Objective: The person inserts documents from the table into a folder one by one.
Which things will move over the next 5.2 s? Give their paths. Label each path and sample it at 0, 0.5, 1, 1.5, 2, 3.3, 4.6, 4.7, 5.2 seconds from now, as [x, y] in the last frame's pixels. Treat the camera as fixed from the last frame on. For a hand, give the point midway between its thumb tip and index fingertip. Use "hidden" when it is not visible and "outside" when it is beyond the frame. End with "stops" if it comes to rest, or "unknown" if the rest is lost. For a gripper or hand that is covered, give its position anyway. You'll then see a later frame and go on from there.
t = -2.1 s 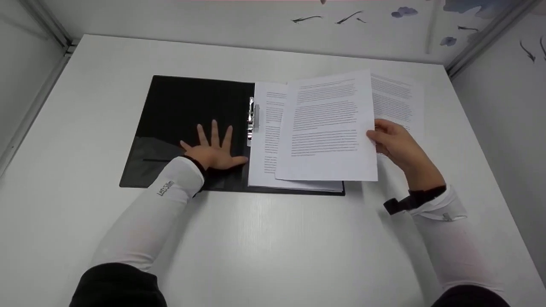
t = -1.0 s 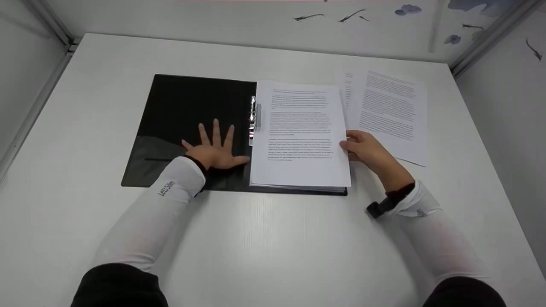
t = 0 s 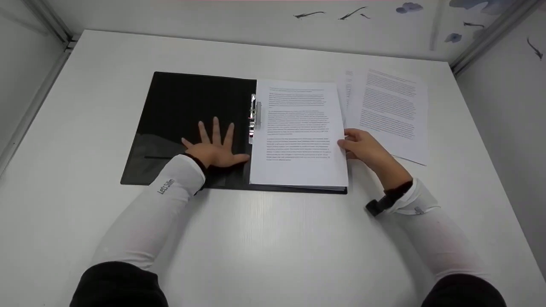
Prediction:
right hand: [342, 137] [344, 137] [346, 137] [344, 140] [345, 142] [423, 129] [423, 142] [423, 142] [428, 143]

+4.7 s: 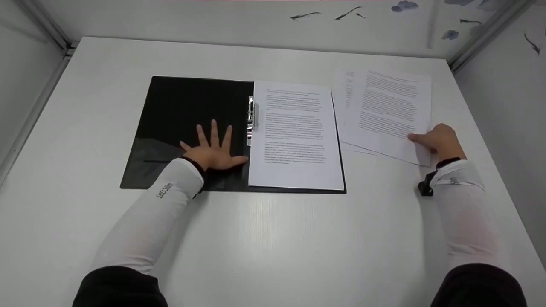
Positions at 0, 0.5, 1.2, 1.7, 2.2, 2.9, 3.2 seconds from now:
printed paper sheet: [389, 115] [392, 116] [392, 115] [392, 116] [395, 113] [407, 94] [394, 90]
right hand: [422, 141] [426, 142] [433, 145] [435, 141] [443, 135] [448, 123] [435, 121]

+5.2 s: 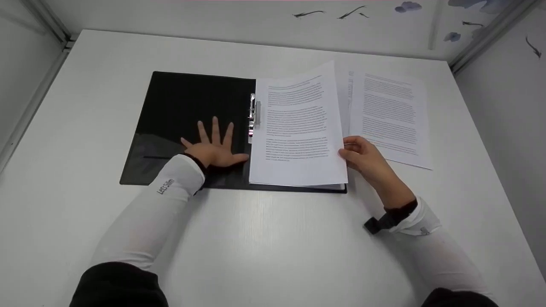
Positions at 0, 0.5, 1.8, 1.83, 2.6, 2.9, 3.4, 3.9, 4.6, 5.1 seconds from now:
right hand: [342, 148] [342, 149] [358, 137] [360, 136] [419, 121] [439, 125] [422, 139] [421, 142] [427, 139] [438, 139]

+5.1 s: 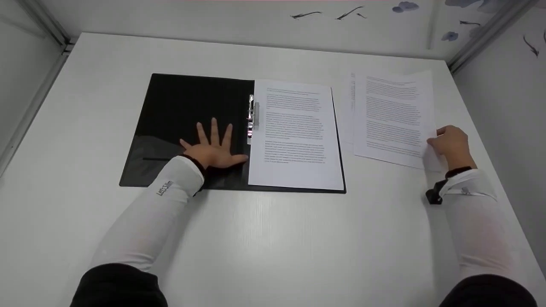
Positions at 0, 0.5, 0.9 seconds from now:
printed paper sheet: [393, 119] [397, 109] hidden

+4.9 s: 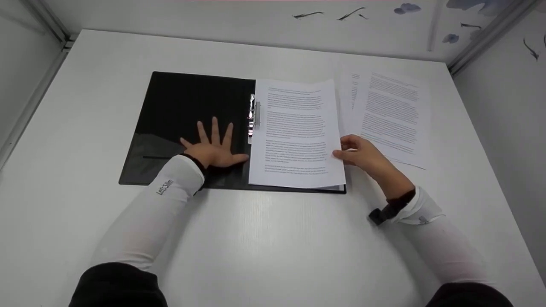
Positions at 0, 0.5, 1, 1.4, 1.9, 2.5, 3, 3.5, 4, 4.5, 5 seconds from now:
printed paper sheet: [392, 117] [392, 117] [392, 117] [392, 117] [392, 117] [392, 117] [392, 120] [396, 121] [399, 120] [407, 102] hidden
right hand: [338, 150] [342, 148] [343, 147] [362, 137] [416, 131] [427, 137] [424, 140] [430, 138] [442, 134] [447, 124] unknown

